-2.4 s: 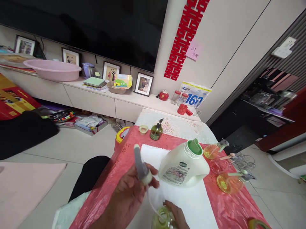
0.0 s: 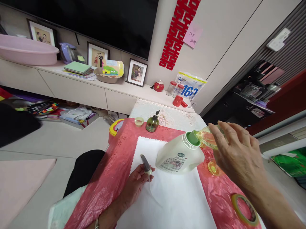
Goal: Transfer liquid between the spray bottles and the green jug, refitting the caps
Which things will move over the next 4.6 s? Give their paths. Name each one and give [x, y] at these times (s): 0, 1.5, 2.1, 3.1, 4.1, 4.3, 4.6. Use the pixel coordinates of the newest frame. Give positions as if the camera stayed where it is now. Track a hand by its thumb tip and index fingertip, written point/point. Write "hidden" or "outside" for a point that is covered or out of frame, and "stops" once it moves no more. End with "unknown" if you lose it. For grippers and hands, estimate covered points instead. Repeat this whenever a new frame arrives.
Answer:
smooth clear yellow spray bottle: [210, 138] [211, 136] [212, 134] [215, 130] [220, 127] [219, 127] [218, 134]
right hand: [223, 144]/[213, 127] [222, 141]/[210, 126] [225, 140]/[211, 125] [224, 134]/[210, 123] [228, 130]/[212, 120] [228, 131]/[212, 121] [228, 138]/[221, 124]

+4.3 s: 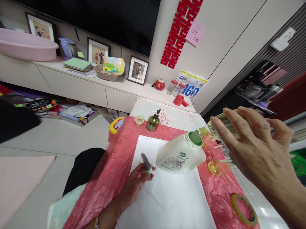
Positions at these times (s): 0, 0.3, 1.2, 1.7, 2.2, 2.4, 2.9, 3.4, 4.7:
smooth clear yellow spray bottle: [224, 127] [222, 134] [178, 203] [170, 205] [165, 205] [164, 204] [166, 206] [165, 206] [162, 204]
grey spray head with tube: [147, 163] [147, 164] [133, 156] [137, 161] [150, 173] [151, 172] [151, 173] [152, 174] [146, 167]
left hand: [150, 172]/[151, 167] [150, 172]/[150, 167] [139, 163]/[137, 157] [145, 172]/[142, 163] [157, 185]/[155, 174] [157, 185]/[155, 174] [157, 186]/[156, 175] [157, 189]/[158, 177] [150, 176]/[152, 171]
right hand: [232, 131]/[216, 121] [232, 138]/[225, 124] [182, 211]/[180, 185] [170, 213]/[172, 185] [158, 215]/[170, 183] [158, 214]/[169, 185] [161, 214]/[172, 187] [159, 213]/[171, 187] [156, 224]/[174, 192]

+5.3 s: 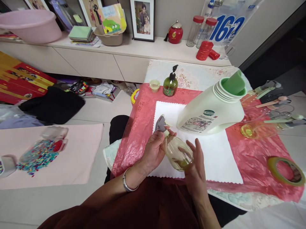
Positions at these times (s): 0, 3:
smooth clear yellow spray bottle: [179, 153] [190, 86]
grey spray head with tube: [162, 125] [196, 76]
left hand: [166, 132]/[167, 134] [190, 95]/[186, 81]

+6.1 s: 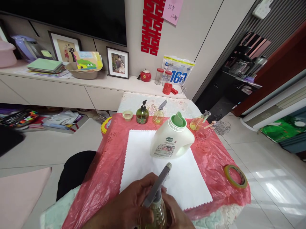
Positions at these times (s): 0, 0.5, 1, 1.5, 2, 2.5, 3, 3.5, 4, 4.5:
ribbed clear yellow spray bottle: hidden [155, 204] [161, 198] [209, 164] [202, 125] [198, 121] [197, 119] [196, 119] [197, 117] [198, 114]
grey spray head with tube: [157, 186] [152, 180] [113, 152] [138, 155] [141, 159] stops
left hand: [153, 220]/[164, 192] [155, 203]/[154, 182] [119, 163]/[122, 148] [138, 162]/[142, 155] [139, 168]/[144, 159] stops

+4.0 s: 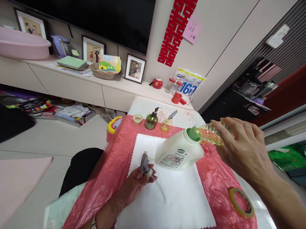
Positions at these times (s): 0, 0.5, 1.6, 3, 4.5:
ribbed clear yellow spray bottle: [212, 134] [214, 131] [225, 125] [170, 196] [164, 212]
grey spray head with tube: [145, 165] [146, 165] [146, 166] [142, 163] [151, 171]
left hand: [147, 176]/[151, 167] [147, 176]/[151, 167] [148, 176]/[152, 167] [149, 175]/[150, 162] [155, 189]/[160, 178]
right hand: [223, 139]/[215, 124] [223, 133]/[214, 123] [225, 129]/[211, 123] [166, 204]/[173, 178] [172, 210]/[163, 191]

